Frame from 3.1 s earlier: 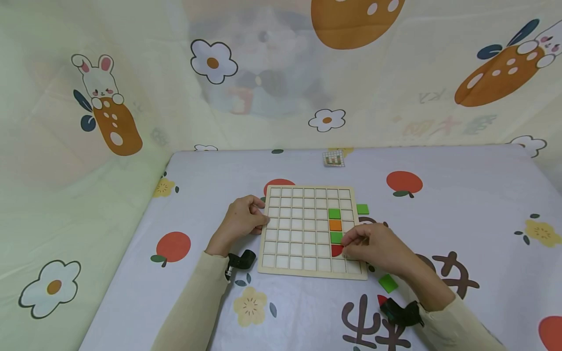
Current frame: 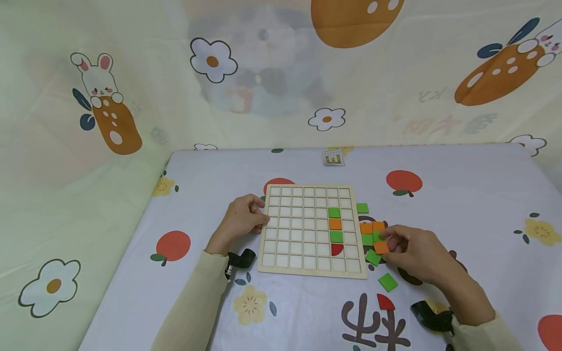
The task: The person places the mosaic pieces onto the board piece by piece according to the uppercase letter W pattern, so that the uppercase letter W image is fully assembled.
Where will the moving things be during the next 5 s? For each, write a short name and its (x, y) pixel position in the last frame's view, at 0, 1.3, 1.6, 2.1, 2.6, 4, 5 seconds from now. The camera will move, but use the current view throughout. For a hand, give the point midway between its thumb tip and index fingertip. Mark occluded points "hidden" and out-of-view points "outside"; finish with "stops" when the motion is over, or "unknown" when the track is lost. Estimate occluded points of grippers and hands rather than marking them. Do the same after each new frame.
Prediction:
orange square tile: (381, 248) (376, 254) (376, 249) (369, 241) (356, 236) (321, 223) (311, 222)
right hand: (387, 247) (381, 255) (381, 250) (376, 243) (363, 239) (332, 224) (323, 223)

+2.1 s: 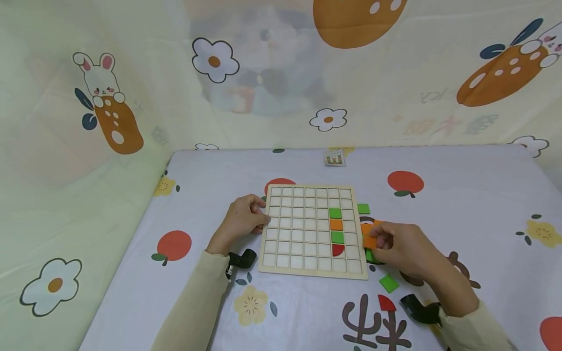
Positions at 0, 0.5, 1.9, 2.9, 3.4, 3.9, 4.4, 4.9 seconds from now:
orange square tile: (370, 242) (357, 237) (322, 223) (312, 223) stops
right hand: (377, 243) (364, 240) (333, 225) (324, 223) stops

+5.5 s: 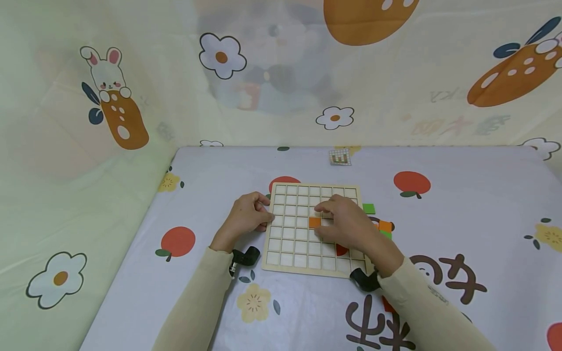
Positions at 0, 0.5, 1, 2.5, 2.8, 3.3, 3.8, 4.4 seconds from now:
green square tile: (386, 235) hidden hidden (386, 238) (386, 238) (380, 237) (374, 239) (373, 236)
right hand: (324, 219) (330, 216) (350, 216) (389, 238) (390, 239) (386, 239) (379, 242) (379, 238)

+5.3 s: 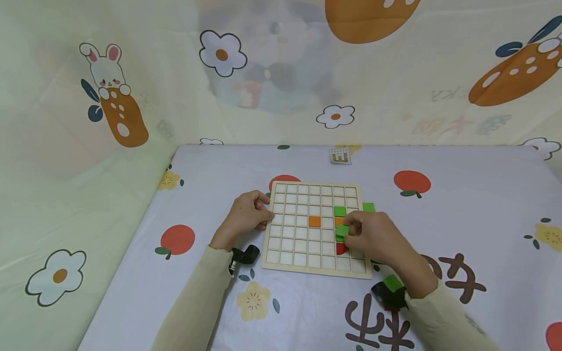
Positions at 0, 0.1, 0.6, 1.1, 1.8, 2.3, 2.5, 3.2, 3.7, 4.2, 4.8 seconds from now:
green square tile: (342, 231) (339, 230) (327, 229) (319, 231) (316, 233) stops
right hand: (352, 232) (349, 231) (338, 231) (332, 233) (328, 234) (326, 234) (326, 233) (327, 233) (325, 231) (334, 222) (374, 214)

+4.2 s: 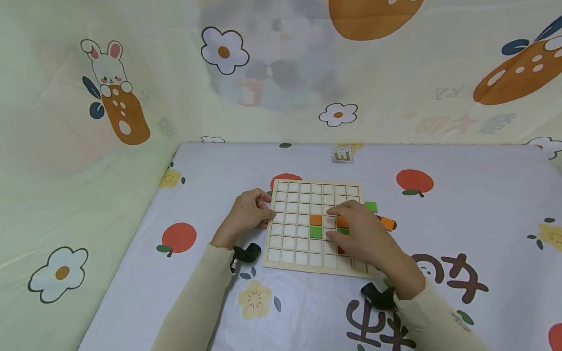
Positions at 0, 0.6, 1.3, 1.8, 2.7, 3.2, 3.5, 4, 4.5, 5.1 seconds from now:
orange square tile: (388, 223) (388, 223) (387, 225) (386, 225) (382, 221) (375, 222) (374, 224) (374, 224) (373, 225) (361, 227)
right hand: (336, 221) (376, 213) (391, 225) (391, 225) (386, 220) (384, 223) (381, 225) (381, 226) (379, 222) (369, 223)

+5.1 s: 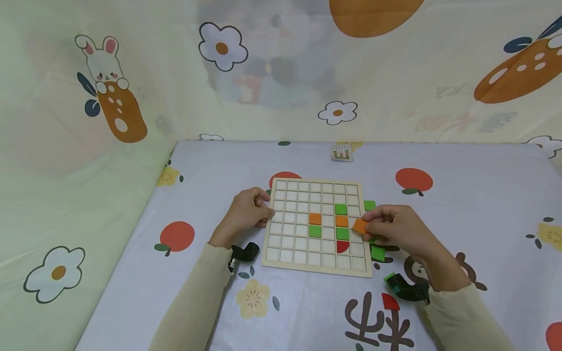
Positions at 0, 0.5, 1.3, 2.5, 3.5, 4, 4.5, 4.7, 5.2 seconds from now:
orange square tile: (360, 226) (339, 232) (320, 240) (315, 244) stops
right hand: (369, 222) (348, 227) (331, 235) (326, 238) (356, 208) (374, 204) stops

